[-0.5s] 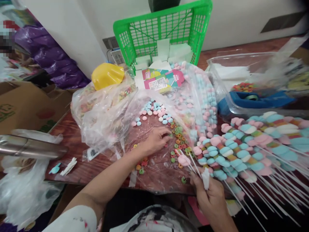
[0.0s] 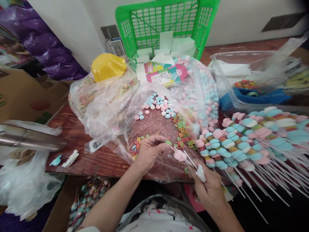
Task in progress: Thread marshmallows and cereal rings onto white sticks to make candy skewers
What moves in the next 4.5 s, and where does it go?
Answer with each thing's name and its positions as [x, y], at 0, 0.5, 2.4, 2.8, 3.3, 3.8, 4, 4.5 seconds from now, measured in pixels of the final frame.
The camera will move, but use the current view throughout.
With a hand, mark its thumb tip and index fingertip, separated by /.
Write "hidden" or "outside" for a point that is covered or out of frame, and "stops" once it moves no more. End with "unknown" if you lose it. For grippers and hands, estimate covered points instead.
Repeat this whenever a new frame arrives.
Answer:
bunch of white sticks with pink marshmallow: [192, 164] [187, 155] hidden [192, 152] [188, 156] stops
green cereal ring: [168, 143] hidden hidden [181, 145] [177, 149] stops
left hand: [171, 146]/[167, 142] [174, 151]/[180, 149] [147, 129]/[147, 130] [149, 124]/[149, 124] [152, 119]/[153, 121] [152, 120]/[154, 120] [154, 122]/[155, 123] [169, 136]/[163, 123]
right hand: [194, 171]/[187, 165] [186, 162]/[181, 156] unknown

